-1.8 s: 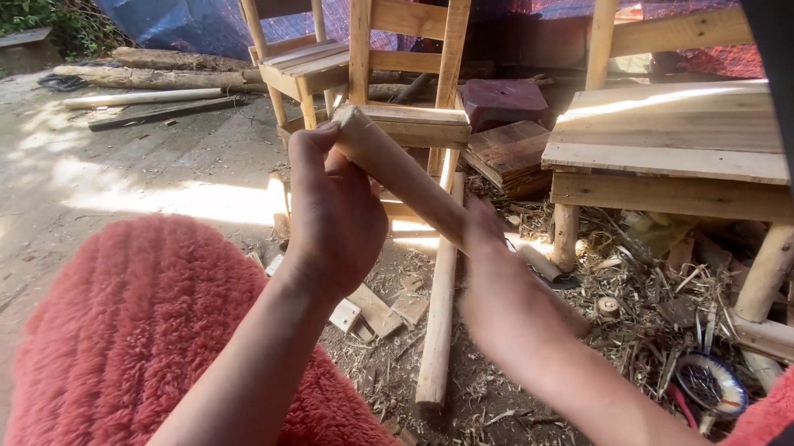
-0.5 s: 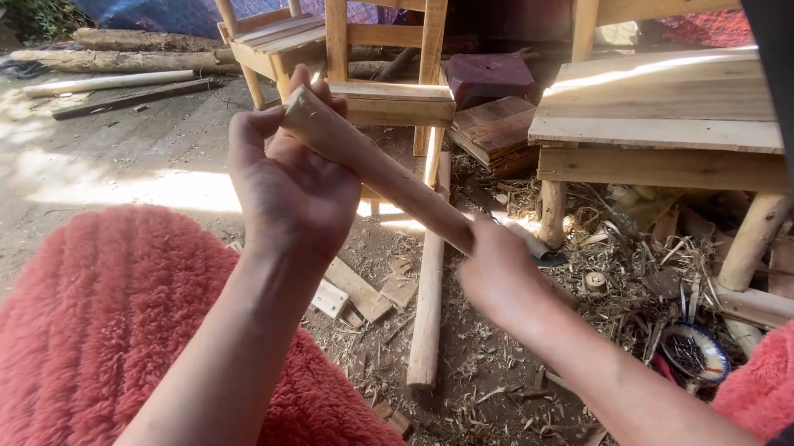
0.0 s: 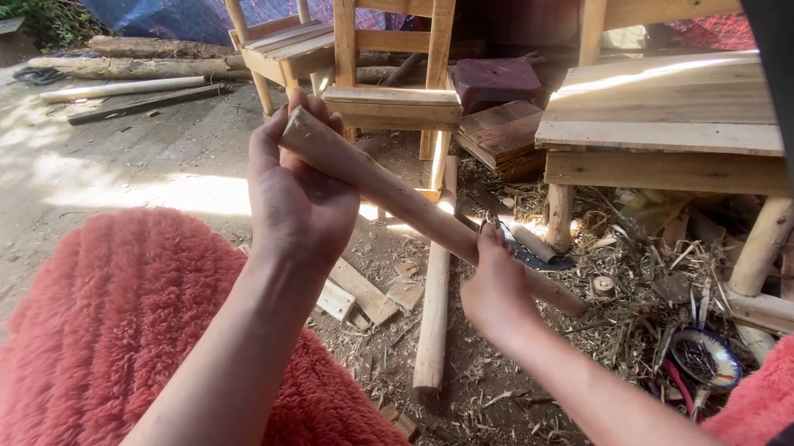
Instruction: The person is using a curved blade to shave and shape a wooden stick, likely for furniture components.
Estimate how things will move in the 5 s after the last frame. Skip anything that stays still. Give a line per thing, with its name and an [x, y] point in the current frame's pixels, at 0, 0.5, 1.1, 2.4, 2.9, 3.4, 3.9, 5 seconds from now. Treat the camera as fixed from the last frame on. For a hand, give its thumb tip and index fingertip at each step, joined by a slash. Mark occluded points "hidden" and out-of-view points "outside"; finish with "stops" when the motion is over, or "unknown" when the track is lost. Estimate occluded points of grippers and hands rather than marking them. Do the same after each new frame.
peeled round wooden stick: [424, 216] [424, 223] [426, 222] [437, 211] [424, 230] [419, 235] [425, 235] [426, 222]
small curved piece of sandpaper: [493, 233] [484, 234] [478, 227] [381, 111] [424, 169] [454, 210] [481, 233] [396, 171]
left hand: [283, 107]/[303, 98] [286, 113]/[309, 115] [296, 120]/[306, 123] [318, 104]/[348, 99] [280, 125]/[312, 124] [289, 135]/[311, 143] [281, 114]/[317, 135] [241, 109]/[278, 114]
right hand: [479, 278]/[483, 221] [467, 261]/[467, 207] [459, 267]/[463, 212] [395, 211]/[363, 130] [390, 234]/[369, 181] [445, 268]/[426, 234] [469, 272]/[454, 262] [386, 242]/[367, 158]

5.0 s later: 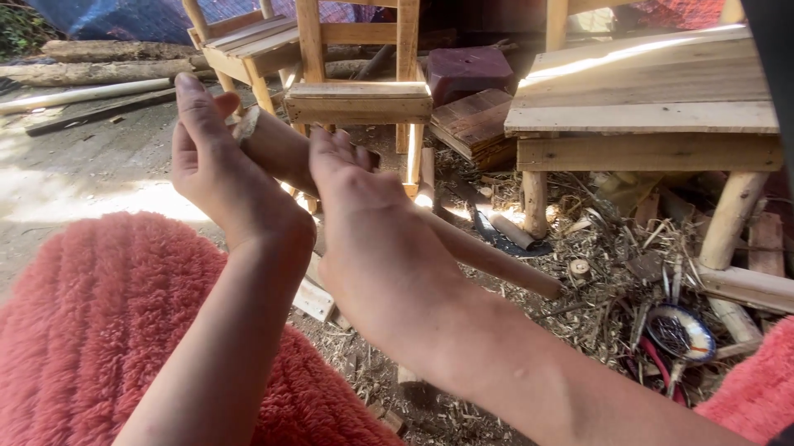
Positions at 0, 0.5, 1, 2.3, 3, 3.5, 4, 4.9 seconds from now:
peeled round wooden stick: [395, 207] [406, 232] [415, 231] [400, 218] [395, 223] stops
small curved piece of sandpaper: [357, 156] [353, 181] [352, 176] [468, 215] [457, 215] [433, 205] [405, 192] [418, 194]
left hand: [189, 98]/[233, 103] [210, 120]/[224, 114] [251, 147]/[222, 112] [290, 140]/[261, 66] [220, 137]/[230, 146] [223, 145]/[248, 112] [226, 118]/[247, 94] [241, 109]/[262, 89]
right hand: [351, 228]/[328, 144] [354, 237]/[324, 180] [346, 231]/[319, 161] [466, 258]/[446, 218] [450, 258]/[427, 235] [421, 260]/[391, 195] [426, 248]/[402, 207] [441, 249]/[415, 193]

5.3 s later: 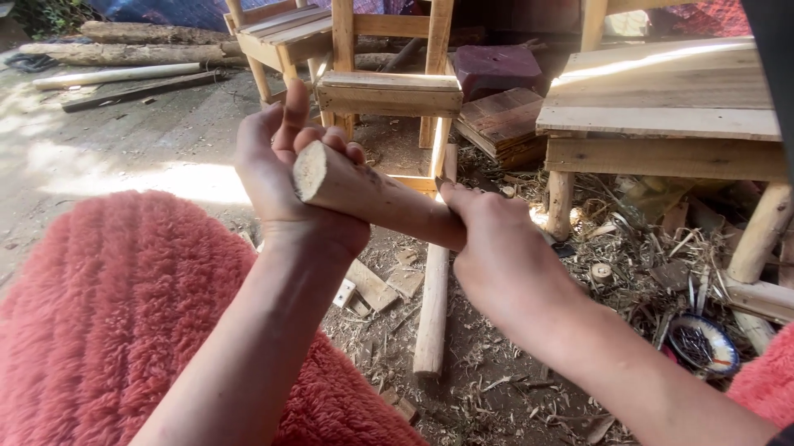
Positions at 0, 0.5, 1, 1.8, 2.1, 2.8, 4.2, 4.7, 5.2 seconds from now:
small curved piece of sandpaper: [448, 191] [453, 207] [447, 211] [443, 203] [439, 206] [447, 207] [449, 201] [512, 83] [493, 220]
left hand: [276, 106]/[299, 78] [272, 109]/[293, 79] [268, 117]/[284, 85] [272, 121]/[289, 86] [270, 115]/[288, 81] [277, 110]/[300, 77] [276, 115]/[302, 78] [280, 118]/[297, 76] [276, 123]/[291, 81]
right hand: [469, 243]/[442, 201] [471, 239]/[439, 204] [498, 243]/[452, 201] [453, 224]/[441, 224] [457, 229]/[442, 216] [467, 231]/[446, 214] [471, 229]/[453, 212] [518, 194]/[493, 99] [513, 253]/[482, 207]

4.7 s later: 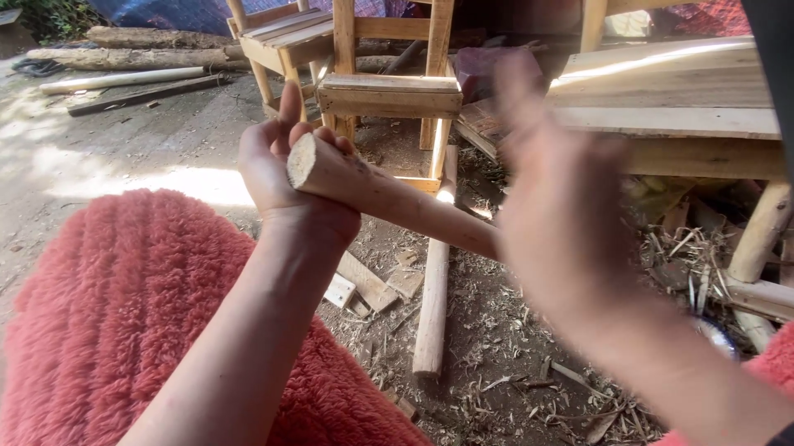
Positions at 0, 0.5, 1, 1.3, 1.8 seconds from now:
small curved piece of sandpaper: [502, 81] [489, 218] [452, 200] [453, 194] [448, 193]
left hand: [277, 120]/[293, 78] [274, 124]/[288, 83] [276, 106]/[299, 71] [277, 107]/[302, 75] [276, 104]/[311, 65]
right hand: [511, 190]/[484, 97] [509, 250]/[478, 205] [489, 240]/[453, 203] [472, 225]/[454, 200] [460, 215]/[460, 211]

